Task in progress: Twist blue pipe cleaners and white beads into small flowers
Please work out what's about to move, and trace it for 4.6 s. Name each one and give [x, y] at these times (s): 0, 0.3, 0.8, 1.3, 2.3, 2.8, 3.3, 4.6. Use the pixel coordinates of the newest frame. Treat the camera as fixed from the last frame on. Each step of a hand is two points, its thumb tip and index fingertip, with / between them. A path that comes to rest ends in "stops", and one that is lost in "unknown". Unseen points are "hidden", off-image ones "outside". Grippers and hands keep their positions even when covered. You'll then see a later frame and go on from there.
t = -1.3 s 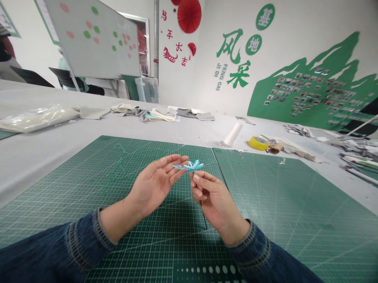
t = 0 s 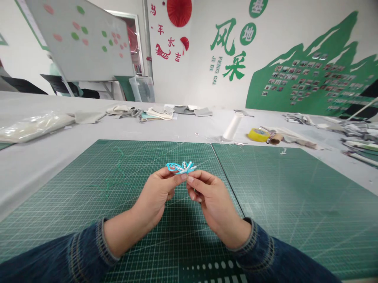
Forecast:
blue and white beaded flower on a stem: [185, 168] [181, 164] [181, 167] [184, 167] [183, 170] [179, 184] [175, 185] [182, 175]
thin green thread: [114, 175] [114, 175] [114, 175] [114, 175] [120, 171] [119, 168] [120, 166] [119, 174]
left hand: [189, 174]/[183, 175] [185, 171]/[180, 176] [184, 174]/[179, 178] [188, 174]/[181, 178] [180, 184]/[186, 178] [176, 175]/[177, 175] [176, 177]/[175, 178] [182, 191]/[188, 187]
right hand: [188, 177]/[189, 182] [188, 182]/[187, 180] [188, 181]/[189, 186] [190, 179]/[193, 180] [195, 177]/[190, 180] [191, 184]/[189, 190] [186, 188]/[186, 188] [195, 178]/[190, 183]

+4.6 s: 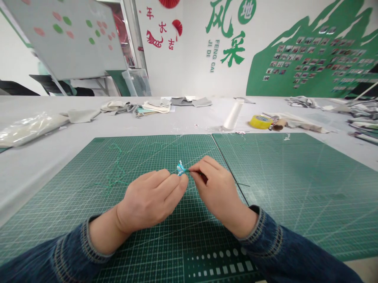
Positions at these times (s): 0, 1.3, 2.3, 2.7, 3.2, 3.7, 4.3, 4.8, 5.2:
blue and white beaded flower on a stem: [181, 168] [178, 175] [193, 155] [185, 165] [175, 179] [180, 170] [193, 156] [185, 163] [178, 167]
thin green thread: [115, 171] [110, 171] [114, 169] [108, 167] [108, 167] [111, 169] stops
left hand: [180, 185]/[187, 180] [179, 179]/[177, 180] [187, 175]/[187, 178] [174, 171]/[178, 168] [169, 162]/[171, 162] [178, 168]/[179, 171] [180, 177]/[184, 176] [173, 180]/[183, 174] [173, 178]/[182, 172]
right hand: [195, 171]/[190, 176] [186, 176]/[186, 178] [200, 161]/[198, 159] [198, 166]/[192, 167] [189, 177]/[182, 180] [189, 172]/[187, 176] [196, 163]/[197, 162] [195, 168]/[190, 169] [193, 174]/[185, 175]

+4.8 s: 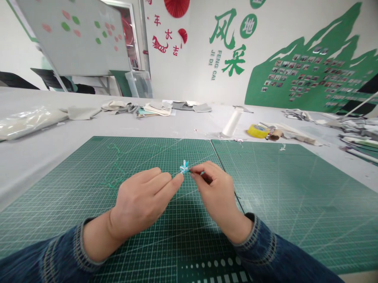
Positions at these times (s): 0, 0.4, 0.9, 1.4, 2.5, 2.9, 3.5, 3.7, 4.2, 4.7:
blue and white beaded flower on a stem: [185, 167] [178, 171] [172, 184] [176, 179] [183, 172] [179, 181] [171, 189] [172, 191] [190, 164] [191, 163]
thin green thread: [115, 167] [115, 167] [114, 165] [117, 165] [121, 168] [118, 159] [117, 161] [117, 160] [121, 168] [122, 169]
left hand: [173, 184]/[183, 178] [173, 182]/[182, 176] [170, 169]/[172, 172] [176, 177]/[176, 179] [180, 191]/[190, 183] [174, 178]/[179, 175] [173, 173]/[174, 177] [175, 175]/[175, 179] [186, 178]/[183, 183] [181, 189]/[189, 182]
right hand: [194, 173]/[190, 174] [193, 179]/[184, 179] [187, 183]/[179, 186] [185, 181]/[183, 183] [193, 175]/[189, 178] [191, 179]/[185, 182] [185, 185]/[177, 191] [184, 186]/[177, 191] [194, 171]/[196, 172] [195, 170]/[196, 173]

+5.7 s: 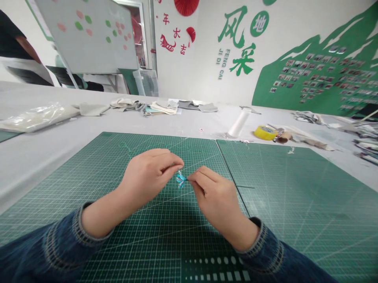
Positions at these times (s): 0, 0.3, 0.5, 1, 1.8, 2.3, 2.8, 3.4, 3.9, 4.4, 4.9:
blue and white beaded flower on a stem: [181, 179] [178, 183] [179, 184] [199, 160] [194, 165] [188, 169] [186, 179] [176, 184] [188, 170] [197, 161] [192, 166]
thin green thread: [128, 149] [127, 150] [127, 153] [132, 166] [131, 163] [130, 159] [129, 153] [124, 150] [129, 159] [132, 165] [132, 166]
left hand: [180, 164]/[181, 167] [178, 163]/[180, 166] [179, 166]/[180, 169] [191, 177]/[190, 182] [187, 184]/[194, 179] [184, 180]/[190, 175] [183, 172]/[186, 171] [176, 170]/[177, 174] [188, 177]/[187, 180] [192, 177]/[190, 182] [191, 184]/[195, 179]
right hand: [194, 179]/[188, 184] [191, 180]/[185, 187] [191, 181]/[185, 186] [204, 166]/[204, 168] [198, 170]/[199, 173] [198, 175]/[194, 180] [196, 177]/[192, 181] [191, 184]/[184, 190] [195, 174]/[195, 177] [202, 168]/[203, 169] [200, 172]/[198, 174]

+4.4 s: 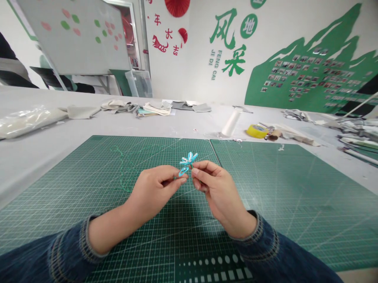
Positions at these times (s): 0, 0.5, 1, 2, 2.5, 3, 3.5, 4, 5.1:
blue and white beaded flower on a stem: [188, 162] [184, 167] [177, 182] [188, 163] [186, 164] [180, 170] [175, 182] [171, 184] [187, 162]
thin green thread: [122, 169] [120, 170] [119, 159] [121, 169] [120, 170] [120, 168] [117, 157] [118, 158] [121, 169]
left hand: [184, 178]/[183, 184] [183, 186]/[186, 181] [175, 171]/[176, 173] [186, 178]/[184, 184] [184, 186]/[187, 180] [182, 184]/[185, 180] [174, 169]/[177, 172] [173, 174]/[176, 177] [182, 185]/[185, 181]
right hand: [193, 170]/[195, 170] [192, 173]/[190, 175] [187, 179]/[184, 185] [191, 170]/[193, 171] [189, 170]/[191, 173] [193, 175]/[189, 180] [186, 180]/[183, 186] [184, 181]/[181, 186] [190, 170]/[193, 171]

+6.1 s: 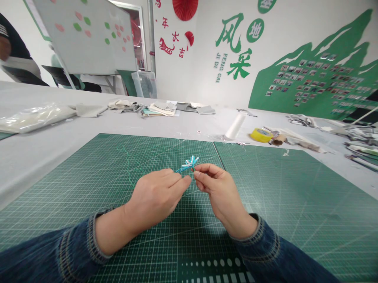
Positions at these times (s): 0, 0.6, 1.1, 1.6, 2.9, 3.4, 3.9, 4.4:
blue and white beaded flower on a stem: [190, 164] [182, 171] [174, 184] [187, 167] hidden [171, 189] [185, 170] [192, 162]
thin green thread: [128, 167] [130, 160] [128, 155] [132, 163] [129, 158] [130, 159] [133, 163] [133, 164]
left hand: [183, 184]/[188, 182] [182, 181]/[184, 180] [176, 168]/[177, 170] [186, 175]/[184, 179] [180, 178]/[183, 179] [176, 173]/[177, 177] [184, 177]/[182, 182] [186, 181]/[188, 182]
right hand: [194, 172]/[195, 171] [193, 178]/[191, 184] [188, 183]/[184, 190] [191, 174]/[194, 175] [192, 180]/[187, 186] [186, 184]/[181, 192] [191, 176]/[192, 178] [196, 171]/[197, 173]

